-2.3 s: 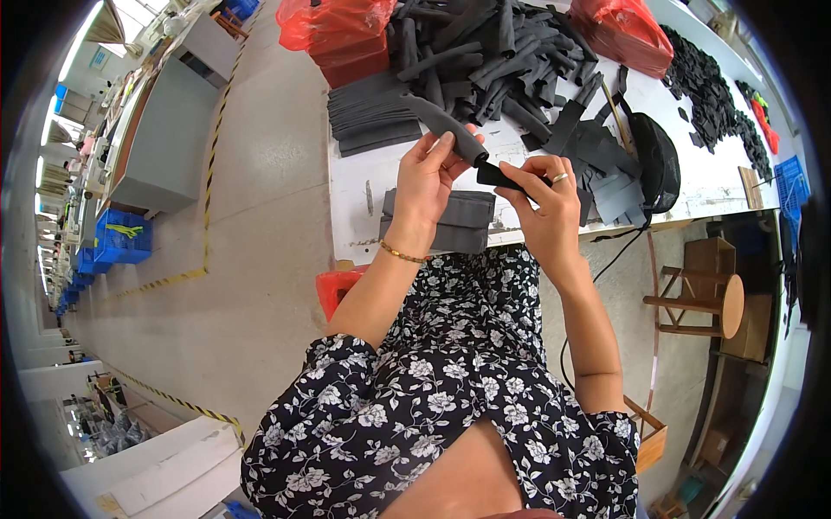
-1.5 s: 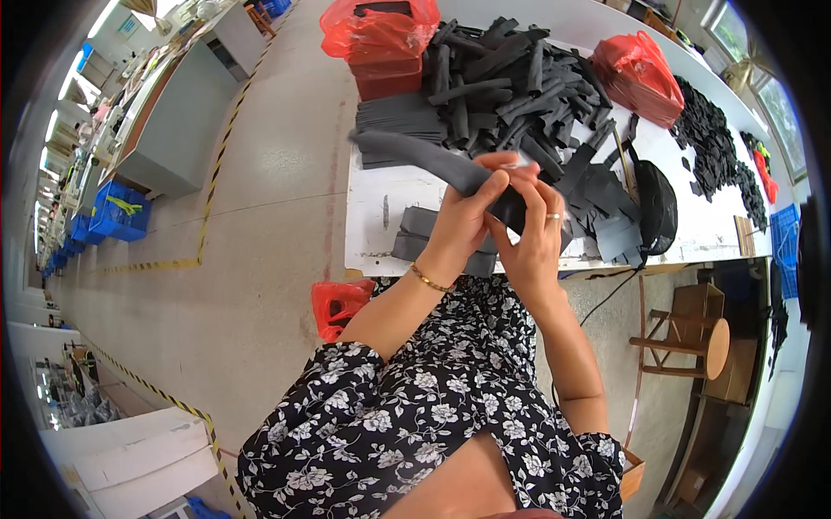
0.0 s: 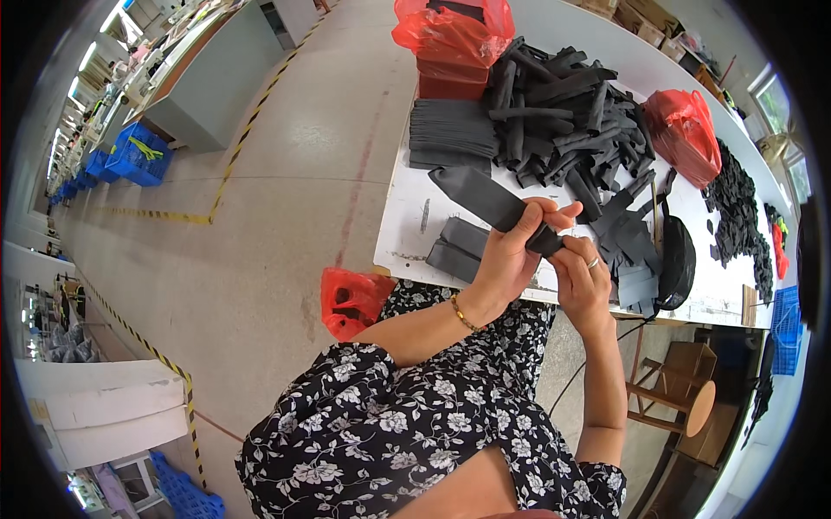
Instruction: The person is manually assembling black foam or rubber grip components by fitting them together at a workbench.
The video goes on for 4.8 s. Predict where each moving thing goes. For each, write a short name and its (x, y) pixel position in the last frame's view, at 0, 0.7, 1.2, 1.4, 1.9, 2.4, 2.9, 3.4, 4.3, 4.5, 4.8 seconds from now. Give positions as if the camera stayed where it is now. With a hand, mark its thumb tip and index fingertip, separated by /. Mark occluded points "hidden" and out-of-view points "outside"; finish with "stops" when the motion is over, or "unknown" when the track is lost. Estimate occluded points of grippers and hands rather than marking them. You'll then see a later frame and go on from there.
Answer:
dark gray fabric sleeve: (495, 205) (499, 211) (502, 202) (521, 210) (539, 220) (523, 223) (526, 237) (500, 267) (499, 255) (506, 243) (505, 236)
left hand: (529, 203)/(551, 207) (533, 214)/(555, 219) (514, 197)/(544, 195) (502, 192)/(531, 191) (491, 187)/(474, 173) (479, 180)/(479, 168) (531, 225)/(531, 230) (515, 264)/(517, 266) (497, 227)/(506, 242) (488, 209)/(505, 220) (483, 197)/(495, 194)
right hand: (553, 257)/(558, 252) (548, 259)/(550, 250) (568, 240)/(569, 228) (557, 246)/(563, 244) (579, 259)/(582, 260) (568, 260)/(567, 263) (590, 249)/(587, 239) (601, 223)/(598, 225) (586, 187)/(577, 189) (544, 242)/(536, 247) (515, 272)/(518, 269)

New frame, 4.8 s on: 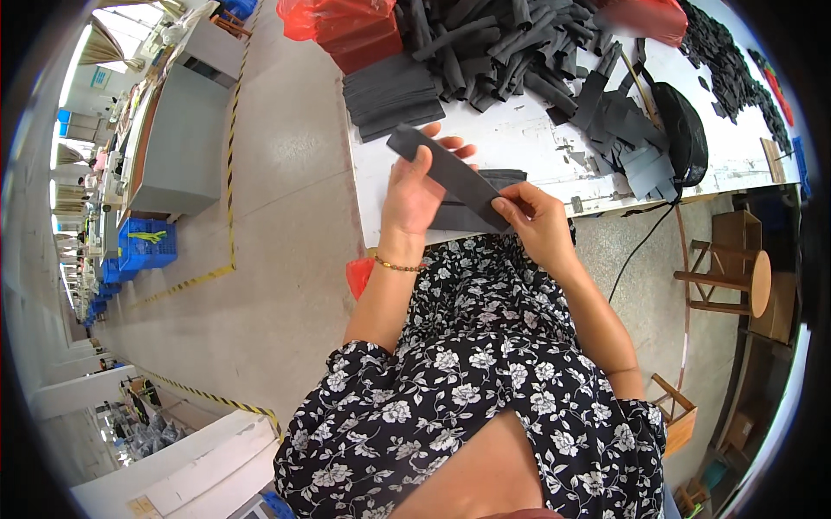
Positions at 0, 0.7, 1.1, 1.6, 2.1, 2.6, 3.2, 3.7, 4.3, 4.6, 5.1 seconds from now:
dark gray fabric sleeve: (452, 175) (462, 184) (478, 187) stops
dark gray fabric sleeve: (454, 35) (454, 35) (454, 35) (416, 21) (438, 92) (451, 104) (451, 99) (438, 109) (428, 111) (449, 102) (415, 106)
black flat insert strip: hidden hidden (586, 94) (586, 94) (586, 94) (600, 89) (523, 113) (520, 138) (518, 126) (520, 125) (515, 134)
left hand: (419, 145)/(434, 135) (431, 175)/(422, 168) (421, 53)/(418, 50) (417, 28)/(413, 32) (428, 93)/(440, 103) (444, 107)/(463, 100) (440, 99)/(467, 88) (446, 106)/(455, 102) (461, 109)/(462, 97) (457, 100)/(464, 91) (481, 119)/(431, 87)
right hand: (494, 205)/(498, 199) (513, 179)/(521, 176) (625, 151)/(627, 149) (622, 133)/(624, 132) (574, 109)/(578, 109) (598, 102)/(597, 92) (517, 138)/(528, 123) (534, 155)/(525, 130) (534, 140)/(522, 115) (548, 141)/(528, 114) (513, 150)/(516, 107)

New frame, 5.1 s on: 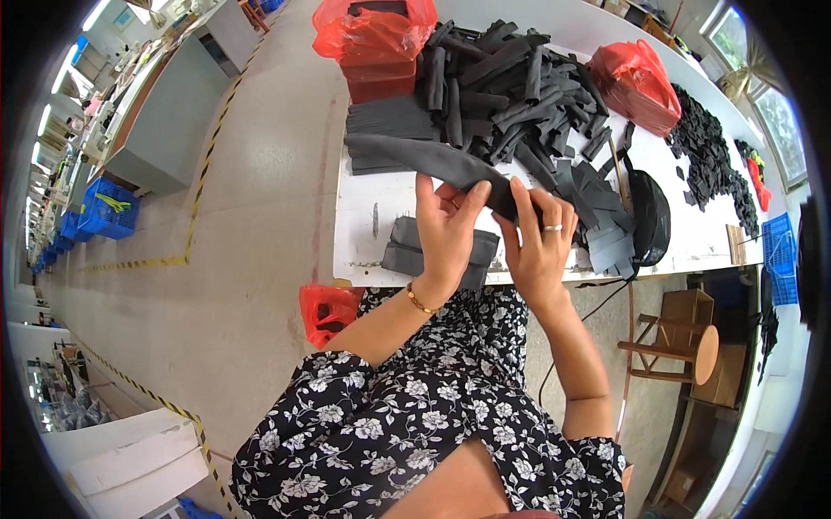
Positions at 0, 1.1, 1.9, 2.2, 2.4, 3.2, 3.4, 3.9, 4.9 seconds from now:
dark gray fabric sleeve: (428, 157) (409, 161) (428, 186) (428, 188) (429, 190) (424, 184) (418, 189) (449, 193) (436, 254)
black flat insert strip: (509, 202) (492, 215) (497, 225) hidden hidden hidden hidden hidden hidden
left hand: (485, 183)/(447, 143) (462, 171)/(490, 170) (464, 186)/(491, 183) (467, 189)/(494, 186) (469, 191)/(496, 187) (436, 181)/(469, 168) (417, 183)/(446, 143) (387, 178)/(392, 165) (389, 227)/(388, 229)
right hand: (504, 216)/(519, 180) (503, 242)/(504, 225) (503, 237)/(503, 227) (500, 236)/(499, 225) (499, 237)/(498, 228) (492, 213)/(497, 208) (488, 214)/(493, 210) (497, 218)/(501, 209) (488, 262)/(495, 254)

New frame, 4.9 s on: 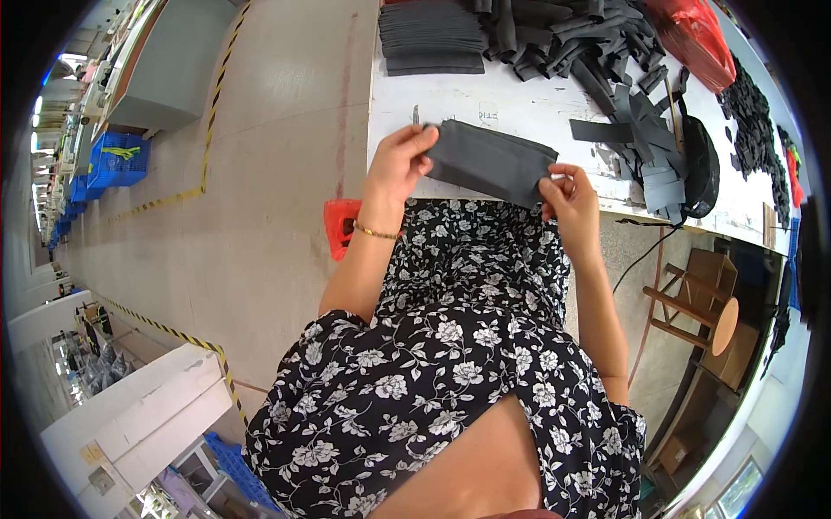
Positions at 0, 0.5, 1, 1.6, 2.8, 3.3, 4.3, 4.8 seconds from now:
dark gray fabric sleeve: (504, 23) (504, 23) (504, 23) (505, 9) (488, 50) (467, 72) (494, 81) (470, 79)
black flat insert strip: (601, 131) (601, 131) (601, 131) (589, 140) (585, 153) (562, 161) (569, 128) (569, 134)
left hand: (432, 131)/(431, 134) (459, 154)/(453, 132) (502, 156)/(506, 130) (514, 33)/(510, 42) (501, 56)/(496, 55) (485, 64)/(488, 66) (523, 89)/(521, 88) (486, 68)/(489, 68)
right hand: (544, 180)/(550, 171) (529, 188)/(546, 171) (496, 175)/(515, 138) (597, 154)/(596, 136) (566, 163)/(591, 144) (544, 180)/(562, 137) (562, 150)/(575, 111) (553, 154)/(569, 115)

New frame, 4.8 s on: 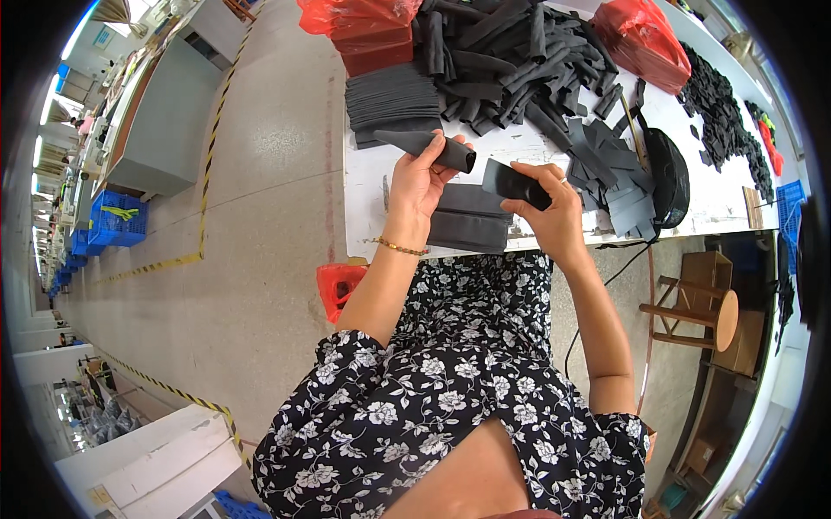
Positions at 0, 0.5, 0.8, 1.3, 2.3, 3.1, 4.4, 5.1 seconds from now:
dark gray fabric sleeve: (427, 147) (437, 149) (437, 150) (441, 148) (414, 158) (411, 145) (436, 170) (415, 162)
black flat insert strip: (517, 186) (493, 177) (491, 173) (498, 172) (488, 195) (494, 187) (500, 200) hidden
left hand: (438, 136)/(443, 134) (449, 140)/(452, 134) (450, 142)/(454, 135) (457, 143)/(459, 131) (465, 148)/(475, 149) (471, 143)/(481, 147) (460, 159)/(491, 151) (417, 145)/(455, 130)
right hand: (507, 206)/(517, 166) (505, 192)/(502, 173) (508, 185)/(502, 172) (516, 184)/(510, 166) (502, 213)/(506, 194) (507, 217)/(514, 192) (510, 208)/(513, 199) (518, 182)/(514, 179)

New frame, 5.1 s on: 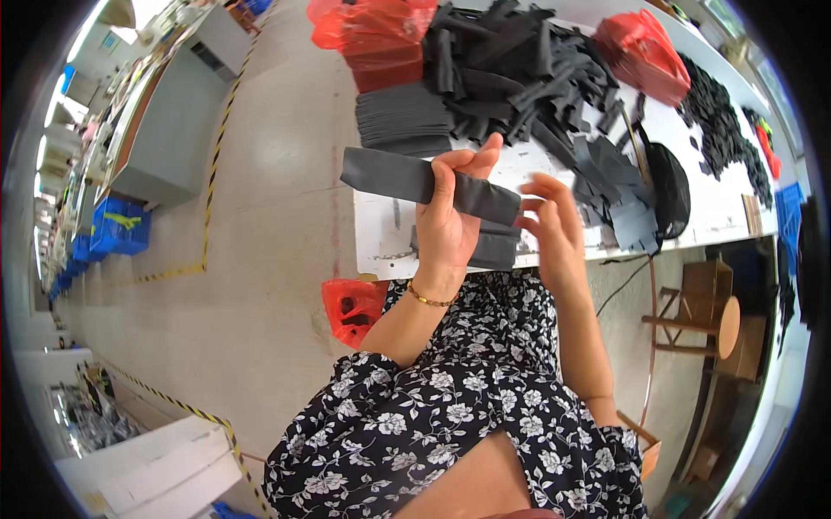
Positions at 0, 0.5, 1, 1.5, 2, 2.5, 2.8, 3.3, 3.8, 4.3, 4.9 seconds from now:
dark gray fabric sleeve: (431, 183) (459, 197) (475, 199) (458, 248) (476, 249) stops
dark gray fabric sleeve: (483, 110) (483, 110) (483, 110) (483, 110) (483, 110) (472, 111) (473, 126) (498, 138) (461, 145) (462, 156) (460, 154)
black flat insert strip: hidden hidden hidden hidden hidden (582, 186) (581, 190) (587, 170) (547, 171) (522, 195) (532, 180)
left hand: (434, 166)/(470, 152) (389, 179)/(405, 169) (424, 174)/(430, 181) (423, 229)/(410, 236) (385, 206)/(380, 210) (471, 105)/(470, 123) (470, 130)/(479, 134) (491, 145)/(504, 149) (464, 150)/(474, 136) (470, 150)/(475, 151) (502, 165)/(489, 149)
right hand: (528, 201)/(524, 198) (521, 204)/(524, 199) (534, 192)/(537, 196) (507, 239)/(512, 236) (525, 234)/(531, 230) (600, 190)/(601, 187) (586, 184)/(591, 178) (582, 181)/(581, 165) (543, 198)/(553, 187) (540, 212)/(529, 188) (543, 203)/(536, 173)

